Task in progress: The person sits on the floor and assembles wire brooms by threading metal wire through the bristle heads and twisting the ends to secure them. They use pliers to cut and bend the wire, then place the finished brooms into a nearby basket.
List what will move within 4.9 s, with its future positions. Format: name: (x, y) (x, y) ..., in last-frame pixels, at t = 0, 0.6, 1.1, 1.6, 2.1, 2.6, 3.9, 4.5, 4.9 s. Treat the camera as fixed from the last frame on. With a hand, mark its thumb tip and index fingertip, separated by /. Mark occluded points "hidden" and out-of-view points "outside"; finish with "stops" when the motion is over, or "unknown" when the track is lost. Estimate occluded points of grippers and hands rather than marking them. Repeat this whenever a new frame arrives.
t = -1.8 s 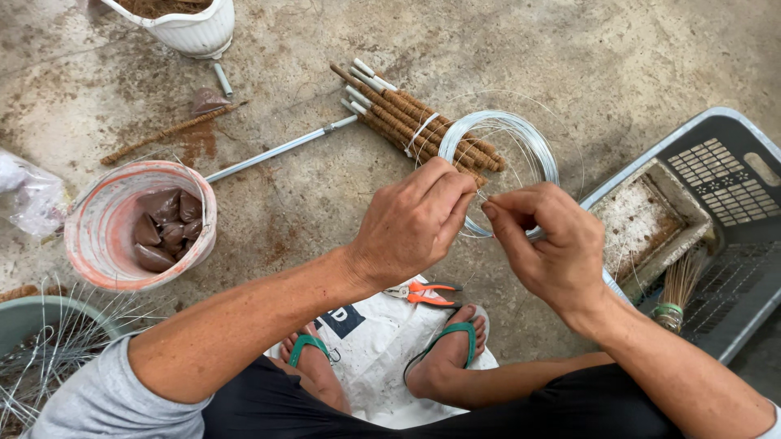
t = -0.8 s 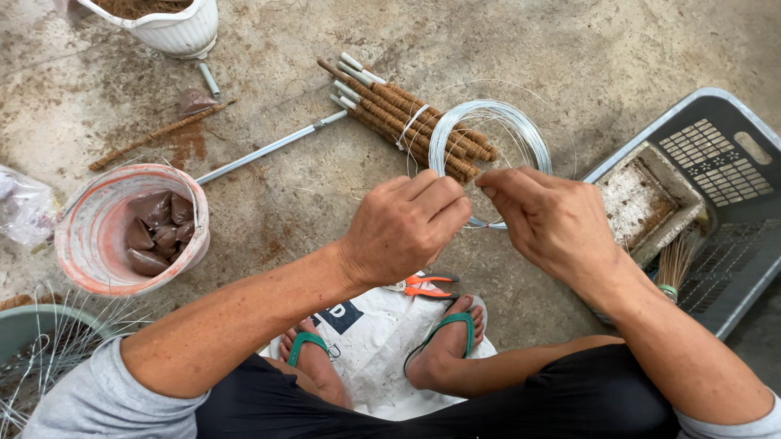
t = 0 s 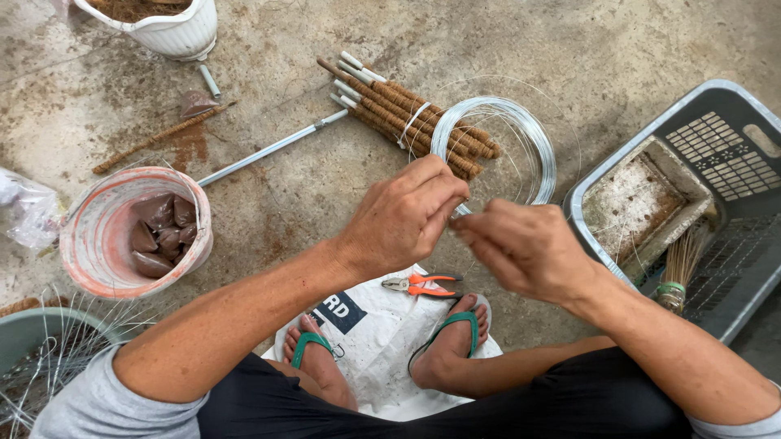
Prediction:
thin silver wire strands: (456, 210) (437, 192) (405, 133) (384, 87) (412, 103) (407, 111) (439, 98) (425, 106) (414, 127)
left hand: (457, 204)/(461, 193) (433, 182)/(444, 169) (393, 71)/(391, 58) outside outside/(406, 18) outside/(393, 20) outside outside outside
right hand: (470, 232)/(466, 227) (463, 209)/(449, 198) (450, 194)/(432, 192) (450, 203)/(436, 213) (446, 219)/(440, 232) (448, 216)/(447, 216) (545, 180)/(535, 185) (522, 195)/(511, 205) (508, 203)/(493, 223)

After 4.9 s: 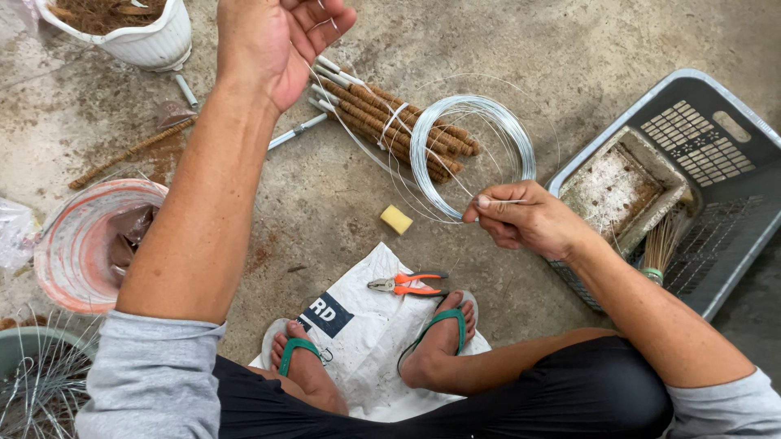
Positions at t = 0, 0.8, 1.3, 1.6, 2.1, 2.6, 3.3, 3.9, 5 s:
thin silver wire strands: (384, 128) (357, 175) (357, 172) (358, 167) (386, 113) (384, 109) (387, 101) (393, 103) (431, 123)
left hand: outside outside outside outside outside outside outside/(288, 3) outside (412, 6)/(419, 61)
right hand: (483, 199)/(470, 219) (484, 219)/(469, 213) (463, 231)/(454, 213) (472, 216)/(465, 209) (495, 194)/(485, 178) (489, 192)/(492, 197) (501, 193)/(532, 213) (489, 208)/(508, 228) (417, 142)/(410, 147)

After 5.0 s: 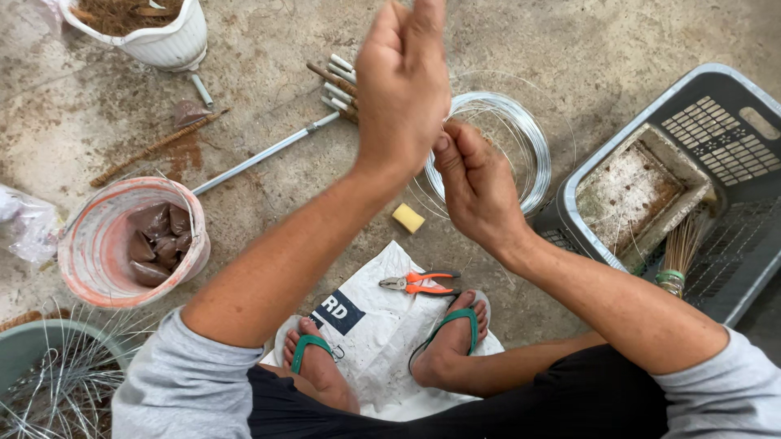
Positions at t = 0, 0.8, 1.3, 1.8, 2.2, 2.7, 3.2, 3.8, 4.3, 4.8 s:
thin silver wire strands: (445, 119) (386, 113) (450, 87) (469, 121) (486, 105) (483, 121) (481, 150) (562, 150) (573, 173) (577, 184)
orange-handled pliers: (416, 283) (416, 283) (416, 283) (416, 283) (416, 283) (416, 290) (461, 245) (645, 144) (668, 177) (681, 187)
right hand: (431, 139)/(424, 144) (447, 191)/(430, 213) (477, 151)/(463, 174) (491, 199)/(457, 217) (414, 302)/(404, 280) (417, 301)/(409, 277) (452, 243)/(455, 248) (564, 169)/(562, 160) (571, 187)/(566, 189) (586, 193)/(581, 192)

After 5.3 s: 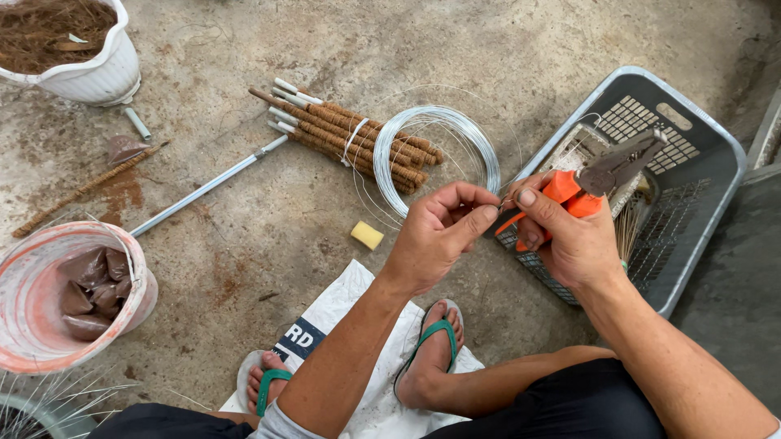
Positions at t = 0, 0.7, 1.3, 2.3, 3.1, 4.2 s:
thin silver wire strands: (512, 189) (505, 169) (506, 167) (507, 183) (505, 187) (502, 181)
orange-handled pliers: (582, 190) (530, 190) (529, 188) (524, 199) (523, 203) (520, 204)
left hand: (488, 213)/(495, 205) (477, 191)/(487, 186) (487, 201)/(484, 182) (494, 211)/(491, 192) (491, 211)/(490, 197) (489, 203)/(489, 189)
right hand: (527, 195)/(523, 197) (524, 190)/(530, 163) (521, 193)/(535, 169) (505, 199)/(515, 178) (500, 205)/(515, 194) (499, 206)/(509, 192)

